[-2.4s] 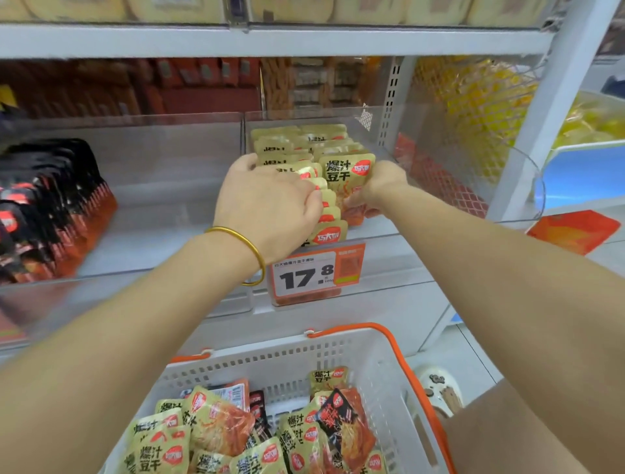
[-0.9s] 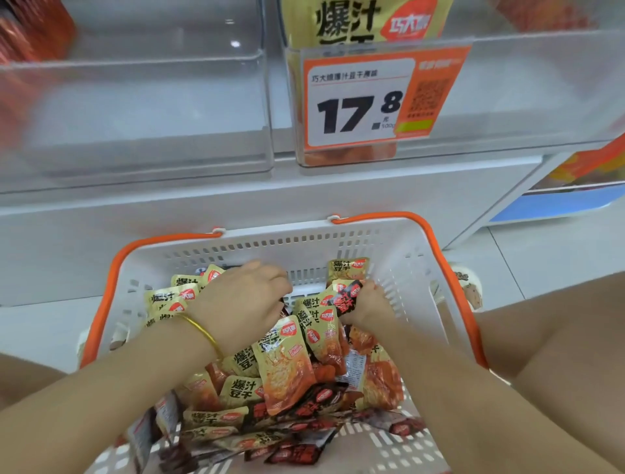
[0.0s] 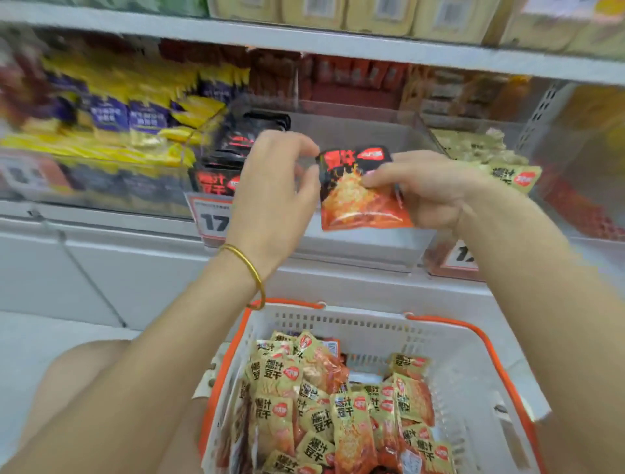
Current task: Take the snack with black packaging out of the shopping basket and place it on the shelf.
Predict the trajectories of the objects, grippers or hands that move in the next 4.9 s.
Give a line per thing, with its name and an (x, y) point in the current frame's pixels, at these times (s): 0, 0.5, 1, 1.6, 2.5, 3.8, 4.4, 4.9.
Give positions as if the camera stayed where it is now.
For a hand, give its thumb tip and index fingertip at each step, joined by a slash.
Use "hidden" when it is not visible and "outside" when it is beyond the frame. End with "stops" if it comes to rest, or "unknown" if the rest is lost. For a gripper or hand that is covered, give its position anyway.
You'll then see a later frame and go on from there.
black snack packet: (360, 188) (316, 149) (305, 150) stops
yellow snack packet: (353, 430) (353, 430) (353, 430) (353, 430) (463, 304) (523, 194) stops
yellow snack packet: (383, 418) (383, 418) (383, 418) (383, 418) (383, 418) (383, 418) (383, 418) (396, 405)
left hand: (311, 172)/(317, 160) (304, 182)/(289, 193) (305, 178)/(297, 182) (355, 347)/(342, 349) (454, 263)/(446, 255) (509, 210)/(507, 198) (395, 355)/(397, 353) (374, 354)/(374, 350)
right hand: (357, 195)/(357, 182) (322, 148)/(326, 144) (322, 143)/(330, 140) (370, 415)/(383, 408) (479, 317)/(470, 301) (537, 191)/(585, 175) (412, 411)/(431, 413) (405, 404)/(412, 401)

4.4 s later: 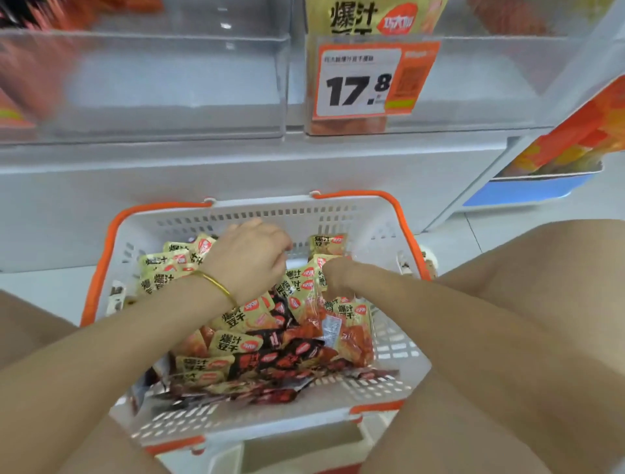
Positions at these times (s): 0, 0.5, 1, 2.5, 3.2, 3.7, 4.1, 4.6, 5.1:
yellow snack packet: (305, 295) (311, 286) (337, 197) outside outside outside hidden hidden hidden
yellow snack packet: hidden hidden (306, 292) (306, 292) (309, 275) (408, 179) outside (411, 8) outside
left hand: (285, 246)/(292, 242) (268, 248)/(273, 243) (329, 167)/(317, 140) (285, 198)/(288, 193) (269, 246)/(275, 231) (383, 141)/(377, 124) outside outside (393, 99)/(407, 87)
right hand: (322, 291)/(336, 290) (321, 284)/(325, 281) (333, 210)/(316, 186) (315, 216)/(321, 212) (313, 272)/(322, 268) (404, 165)/(386, 148) outside (400, 33)/(417, 22) (448, 38)/(484, 9)

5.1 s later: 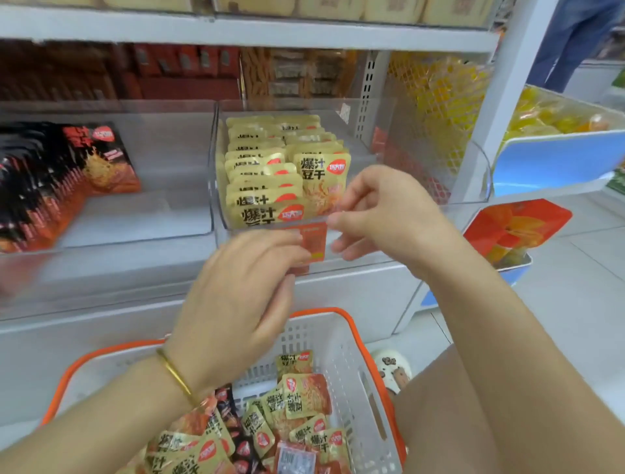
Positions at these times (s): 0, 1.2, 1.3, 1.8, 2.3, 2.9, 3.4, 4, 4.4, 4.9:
yellow snack packet: (306, 394) (274, 390) (265, 396) (342, 175) (331, 184) (328, 192) (328, 192) (328, 192) (328, 192) hidden
yellow snack packet: hidden hidden hidden (281, 412) (281, 412) (281, 412) (281, 412) (279, 397) (284, 349) (350, 158)
left hand: (285, 278)/(302, 262) (265, 385)/(265, 357) (268, 376)/(265, 364) (269, 161)/(273, 145) (292, 187)/(280, 198) (278, 235)/(284, 217) (245, 402)/(246, 397) (236, 402)/(241, 377) (274, 331)/(266, 314) (307, 188)/(283, 195)
right hand: (326, 227)/(342, 213) (274, 374)/(274, 366) (267, 369)/(269, 362) (344, 164)/(342, 159) (323, 204)/(342, 188) (335, 198)/(355, 181) (302, 390)/(305, 393) (282, 403)/(285, 384) (282, 348)/(274, 327) (352, 164)/(358, 141)

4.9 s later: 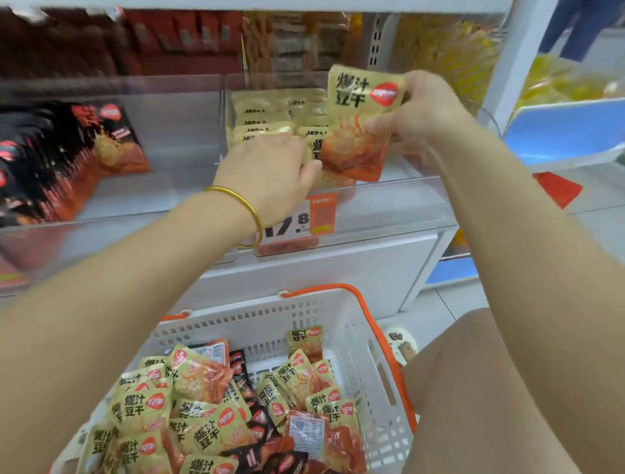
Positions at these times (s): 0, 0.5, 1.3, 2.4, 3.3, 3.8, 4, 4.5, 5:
yellow snack packet: (359, 123) (331, 155) (334, 161) (334, 161) hidden hidden hidden hidden hidden
yellow snack packet: (301, 378) (301, 378) (301, 378) (326, 249) (331, 163) (340, 165) stops
yellow snack packet: (307, 436) (307, 436) (307, 436) (307, 436) (307, 436) (307, 436) (307, 436) (304, 407) (266, 347)
left hand: (317, 153)/(294, 161) (316, 157)/(303, 150) (242, 361)/(249, 351) (299, 220)/(287, 198) (317, 165)/(298, 139) (269, 317)/(275, 300) (241, 375)/(249, 359) (258, 374)/(262, 356) (260, 351)/(259, 341)
right hand: (361, 129)/(367, 106) (330, 171)/(353, 140) (303, 359)/(306, 355) (322, 246)/(309, 222) (350, 164)/(355, 126) (297, 283)/(302, 275) (304, 383)/(303, 359) (304, 395)/(310, 387) (277, 288)/(284, 300)

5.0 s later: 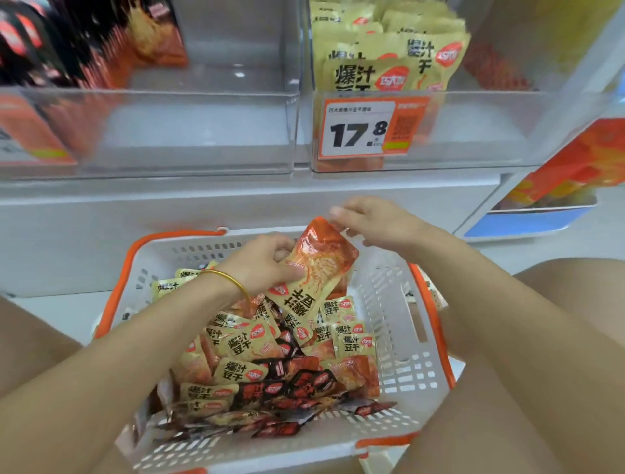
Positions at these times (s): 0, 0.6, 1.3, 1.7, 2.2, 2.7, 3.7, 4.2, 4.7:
yellow snack packet: (314, 269) (405, 183) (462, 49) (446, 56) (486, 25) (486, 25) (486, 25) (486, 25) hidden
yellow snack packet: (356, 360) (356, 360) (356, 360) (356, 360) (356, 360) (347, 347) (421, 167) (483, 15) (440, 84)
left hand: (305, 273)/(305, 263) (366, 146)/(364, 104) (415, 61)/(387, 24) (406, 63)/(386, 23) (318, 255)/(325, 240) (289, 292)/(298, 285) (396, 139)/(392, 137) (406, 66)/(397, 43) (393, 79)/(405, 36)
right hand: (329, 211)/(333, 226) (372, 196)/(361, 173) (431, 89)/(450, 52) (412, 96)/(442, 81) (353, 233)/(364, 226) (360, 335)/(352, 333) (421, 145)/(419, 120) (491, 25)/outside (463, 61)/(510, 14)

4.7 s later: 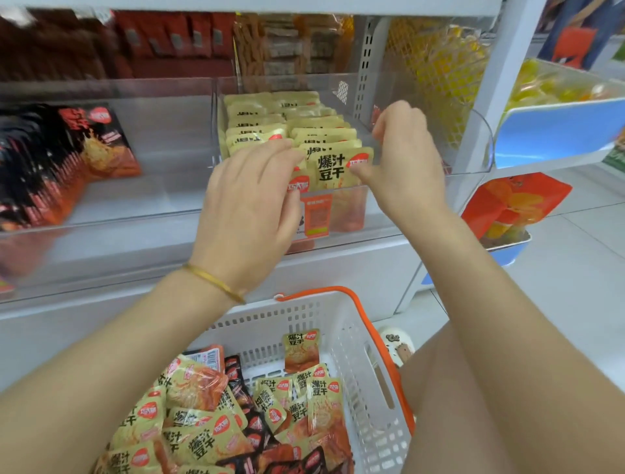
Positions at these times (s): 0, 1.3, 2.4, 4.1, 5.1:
yellow snack packet: (326, 409) (311, 403) (364, 125) hidden hidden
yellow snack packet: hidden hidden (310, 423) (303, 421) (342, 200)
left hand: (291, 191)/(297, 157) (253, 374)/(262, 356) (306, 179)/(306, 157) (244, 370)/(255, 339) (294, 181)/(290, 145)
right hand: (354, 164)/(378, 131) (311, 388)/(311, 383) (375, 111)/(390, 70) (321, 430)/(320, 426) (358, 178)/(374, 135)

